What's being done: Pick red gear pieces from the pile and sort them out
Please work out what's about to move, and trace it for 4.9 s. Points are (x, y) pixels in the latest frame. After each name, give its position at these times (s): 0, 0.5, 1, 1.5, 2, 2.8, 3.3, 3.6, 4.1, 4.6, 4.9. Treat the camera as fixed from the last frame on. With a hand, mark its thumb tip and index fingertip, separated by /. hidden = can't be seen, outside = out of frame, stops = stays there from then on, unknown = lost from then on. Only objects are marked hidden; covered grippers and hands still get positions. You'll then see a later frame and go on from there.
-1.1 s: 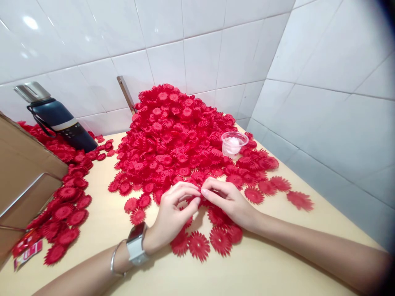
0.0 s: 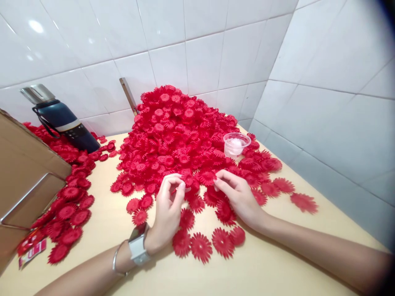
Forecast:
red fabric flower piece: (213, 183) (204, 194) (202, 197) (200, 190) (199, 189) (200, 194) (200, 192) (201, 194) (207, 198) hidden hidden
left hand: (183, 185)/(186, 185) (194, 194)/(196, 196) (200, 196)/(204, 197) (198, 195)/(197, 189) (194, 190)/(193, 184) (197, 194)/(200, 192) (198, 194)/(200, 192) (197, 193)/(199, 200) (204, 201)/(207, 202) (180, 183)/(184, 188) (186, 187)/(189, 192)
right hand: (214, 180)/(217, 188) (210, 188)/(212, 195) (204, 195)/(207, 200) (204, 197)/(204, 198) (206, 192)/(202, 192) (205, 196)/(206, 208) (206, 190)/(221, 204) (203, 193)/(213, 208) (206, 193)/(221, 219) (208, 193)/(220, 215) (208, 190)/(217, 208)

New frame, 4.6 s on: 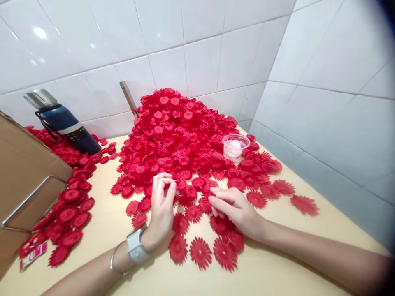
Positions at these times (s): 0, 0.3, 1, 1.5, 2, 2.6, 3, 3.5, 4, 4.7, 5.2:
small bunch of red fabric flowers: hidden hidden hidden hidden (79, 219) (106, 200) (149, 191) hidden hidden hidden hidden
left hand: (178, 186)/(183, 191) (185, 190)/(187, 195) (185, 189)/(187, 191) (168, 195)/(172, 190) (92, 215)/(86, 222) (111, 187)/(118, 186) (153, 195)/(150, 177) (71, 249)/(66, 255) (187, 218)/(190, 221) (199, 211)/(197, 205) (195, 206)/(196, 203)
right hand: (206, 196)/(218, 219) (207, 193)/(216, 211) (208, 185)/(206, 191) (212, 192)/(204, 189) (210, 200)/(206, 200) (210, 200)/(206, 201) (208, 200)/(205, 197) (208, 204)/(205, 202) (204, 205)/(201, 206) (206, 191)/(218, 206) (206, 188)/(214, 203)

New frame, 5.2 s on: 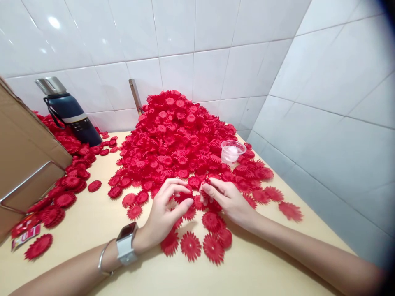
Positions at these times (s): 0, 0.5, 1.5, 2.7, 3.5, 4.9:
stack of red fabric flower pieces: (206, 185) (203, 185) (197, 193) (204, 190) (204, 194) (210, 190)
left hand: (190, 200)/(192, 197) (188, 196)/(191, 196) (192, 199)/(197, 200) (188, 195)/(194, 198) (190, 199)/(198, 208) (189, 196)/(195, 195)
right hand: (202, 185)/(208, 199) (201, 183)/(194, 189) (200, 196)/(186, 186) (204, 184)/(198, 185) (200, 198)/(194, 182) (205, 182)/(199, 184)

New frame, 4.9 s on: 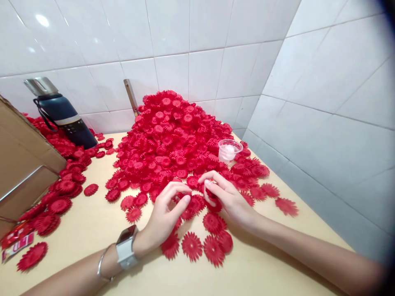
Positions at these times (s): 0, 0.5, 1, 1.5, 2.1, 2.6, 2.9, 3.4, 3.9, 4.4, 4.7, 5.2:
stack of red fabric flower pieces: (210, 189) (205, 188) (196, 201) (190, 194) (191, 196) (192, 196) (189, 193) (187, 190) (192, 194) (193, 196) (193, 196) (189, 196)
left hand: (189, 197)/(195, 195) (196, 203)/(201, 208) (196, 204)/(198, 201) (189, 197)/(192, 200) (192, 199)/(193, 201) (191, 198)/(190, 201) (188, 195)/(187, 198) (187, 193)/(186, 194) (190, 196)/(194, 194) (193, 199)/(196, 202) (193, 199)/(196, 201) (191, 198)/(189, 202)
right hand: (204, 182)/(199, 184) (205, 186)/(194, 178) (196, 211)/(184, 183) (196, 198)/(193, 194) (195, 197)/(196, 201) (198, 191)/(200, 196) (206, 177)/(207, 182) (210, 175)/(212, 179) (197, 192)/(198, 194) (195, 196)/(195, 201) (195, 196)/(197, 201) (200, 191)/(202, 196)

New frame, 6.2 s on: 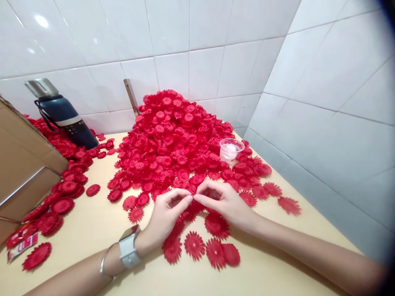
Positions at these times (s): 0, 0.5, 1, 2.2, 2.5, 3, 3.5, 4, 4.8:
right hand: (195, 197)/(197, 201) (196, 197)/(198, 202) (197, 197)/(195, 201) (197, 196)/(194, 200) (196, 199)/(194, 204) (197, 198)/(199, 204) (213, 175)/(215, 181) (196, 197)/(199, 201) (211, 176)/(213, 178)

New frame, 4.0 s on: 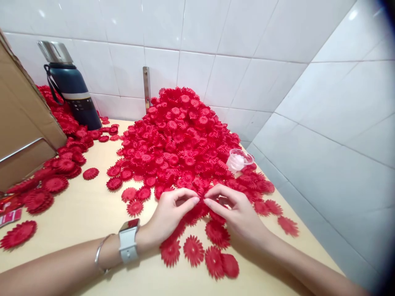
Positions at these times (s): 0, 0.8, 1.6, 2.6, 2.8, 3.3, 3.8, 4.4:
left hand: (200, 199)/(205, 202) (198, 196)/(201, 202) (199, 199)/(202, 204) (203, 203)/(208, 207) stops
right hand: (206, 200)/(207, 204) (221, 181)/(221, 184) (212, 191)/(213, 198) (205, 201)/(205, 208) stops

